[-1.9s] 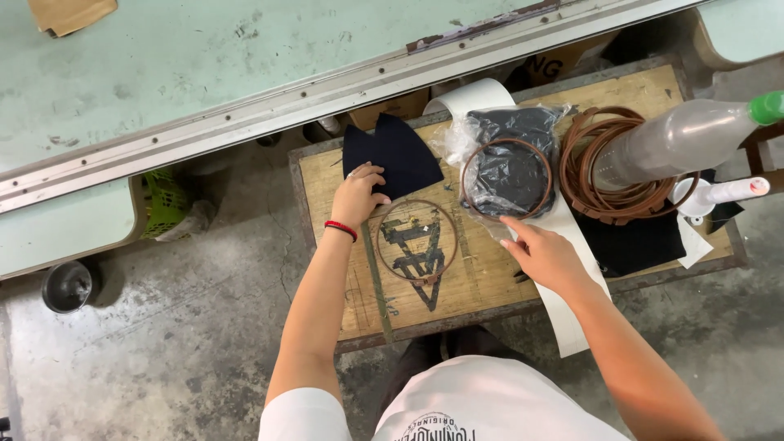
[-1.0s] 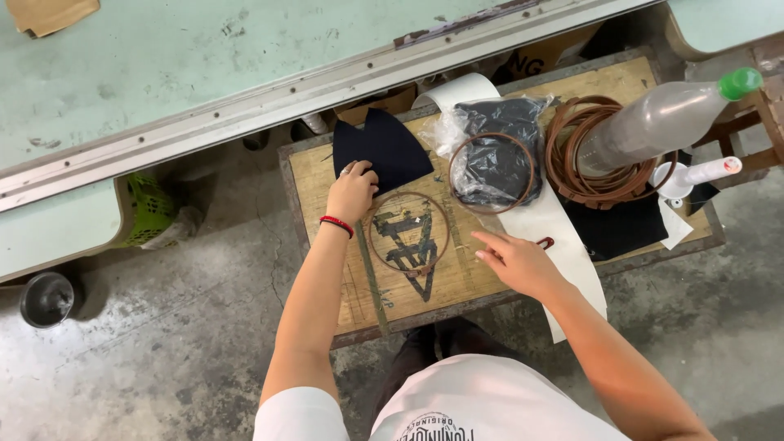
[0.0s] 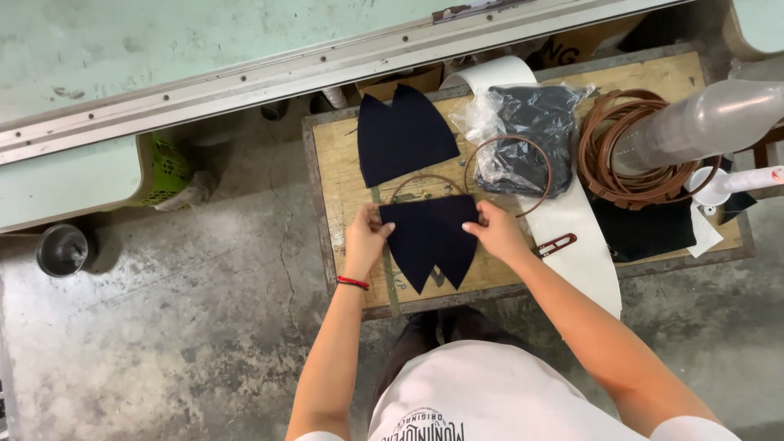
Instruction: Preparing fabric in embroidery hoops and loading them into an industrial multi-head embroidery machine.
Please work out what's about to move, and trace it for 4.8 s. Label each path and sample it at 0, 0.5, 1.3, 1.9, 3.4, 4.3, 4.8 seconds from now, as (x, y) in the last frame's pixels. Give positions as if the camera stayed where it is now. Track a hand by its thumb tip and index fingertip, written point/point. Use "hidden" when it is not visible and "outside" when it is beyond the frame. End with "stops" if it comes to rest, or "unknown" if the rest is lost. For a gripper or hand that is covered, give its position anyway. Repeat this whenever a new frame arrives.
brown inner hoop ring: (508, 178) (514, 180) (425, 223) (427, 218) (433, 212) stops
left hand: (392, 226)/(379, 207) (385, 226)/(382, 206) (381, 232)/(380, 211) (385, 231)/(388, 205) (415, 258)/(390, 208) (411, 248)/(379, 205) (388, 216)/(380, 222)
right hand: (463, 228)/(474, 213) (500, 228)/(501, 224) (453, 248)/(445, 248) (461, 231)/(458, 196) (447, 252)/(458, 200) (474, 218)/(479, 203) (462, 218)/(471, 215)

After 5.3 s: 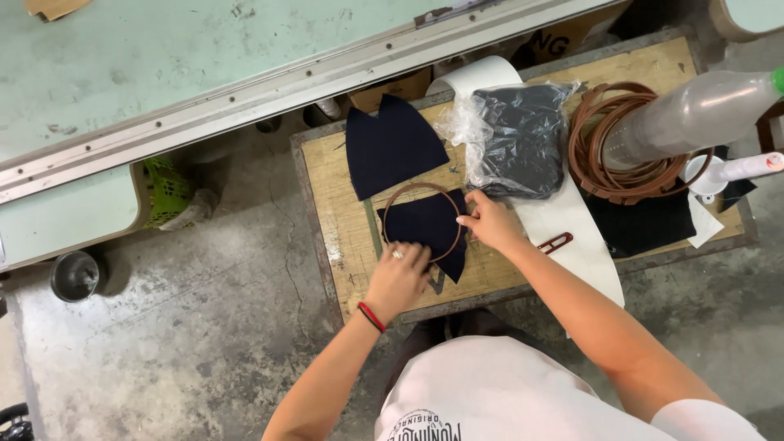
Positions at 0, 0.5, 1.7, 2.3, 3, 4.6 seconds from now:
red thread snips: (550, 245) (550, 245) (550, 245) (550, 245) (550, 245) (539, 257)
left hand: (427, 276)/(428, 251) (428, 262)/(427, 260) (375, 229)/(373, 225) (392, 235)/(381, 208) (418, 269)/(385, 212) unknown
right hand: (457, 221)/(464, 208) (459, 223)/(465, 201) (464, 209)/(466, 211) (456, 228)/(449, 207) (443, 258)/(438, 217) (543, 251)/(543, 244)

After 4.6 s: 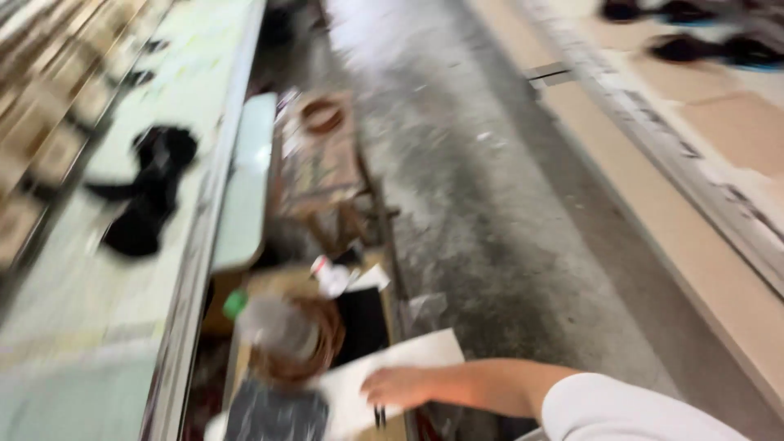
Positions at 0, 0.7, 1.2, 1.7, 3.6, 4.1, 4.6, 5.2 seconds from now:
navy fabric panel: hidden hidden (612, 150) (781, 116) hidden hidden hidden outside
brown inner hoop ring: hidden hidden (610, 149) (775, 120) hidden hidden hidden outside
brown outer hoop ring: hidden hidden (609, 150) (772, 120) hidden hidden hidden outside
red thread snips: (380, 413) hidden hidden (757, 140) hidden hidden hidden (732, 118)
brown hoop with navy fabric: (677, 49) (677, 49) (677, 49) (677, 49) (677, 49) (677, 49) (677, 49) outside
right hand: (377, 407)/(371, 404) (536, 217)/(520, 216) (627, 156)/(622, 157) (751, 149)/(732, 151) unknown

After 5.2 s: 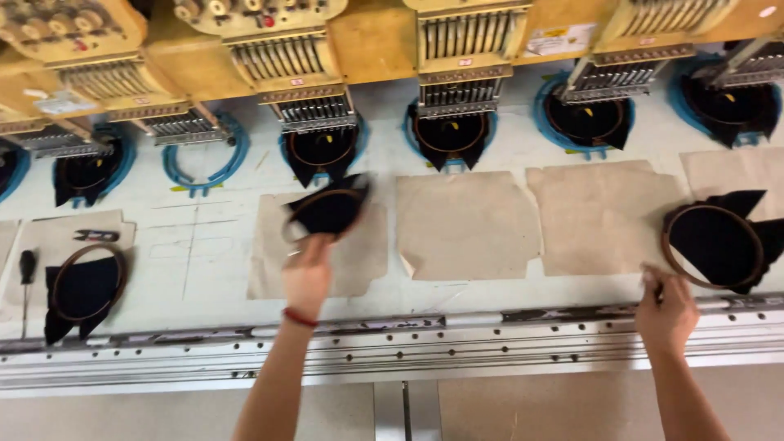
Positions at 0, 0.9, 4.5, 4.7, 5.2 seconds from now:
navy fabric panel: (718, 243) (461, 236) (462, 243) stops
brown inner hoop ring: (713, 246) (463, 244) stops
brown outer hoop ring: (713, 249) (463, 245) stops
red thread snips: (659, 292) hidden (483, 192) stops
brown hoop with navy fabric: (325, 214) (290, 240) stops
right hand: (650, 276)/(647, 266) (462, 243)/(463, 244) (472, 186)/(468, 188) stops

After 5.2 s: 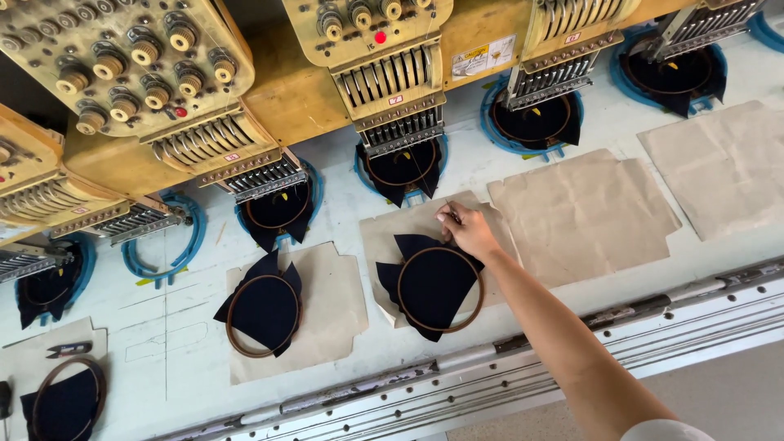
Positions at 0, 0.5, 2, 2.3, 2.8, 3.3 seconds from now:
red thread snips: (453, 217) (456, 217) hidden (463, 232) (467, 225) (471, 217)
yellow embroidery thread: hidden (427, 187) (427, 191) (425, 190) (422, 168) hidden
right hand: (439, 216)/(437, 219) (444, 216)/(442, 221) (488, 317)/(483, 298) (451, 237)/(449, 229) (450, 219)/(422, 211) (431, 130)/(433, 130)

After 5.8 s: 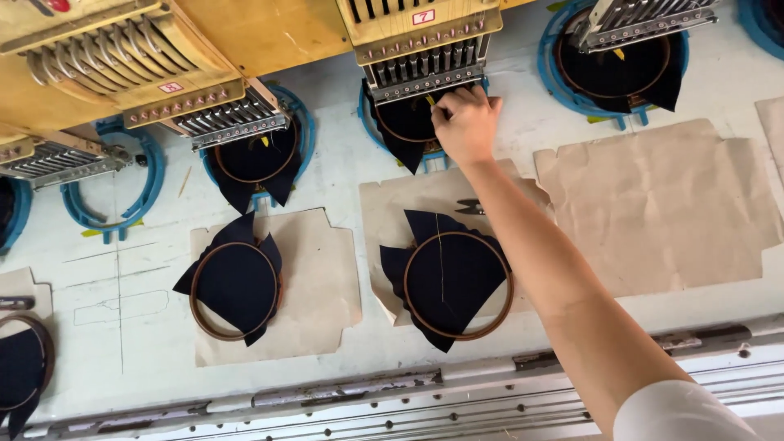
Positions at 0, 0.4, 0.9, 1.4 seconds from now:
left hand: (101, 416)/(111, 397) (337, 201)/(340, 185) (423, 107)/(431, 100) (425, 108)/(434, 98)

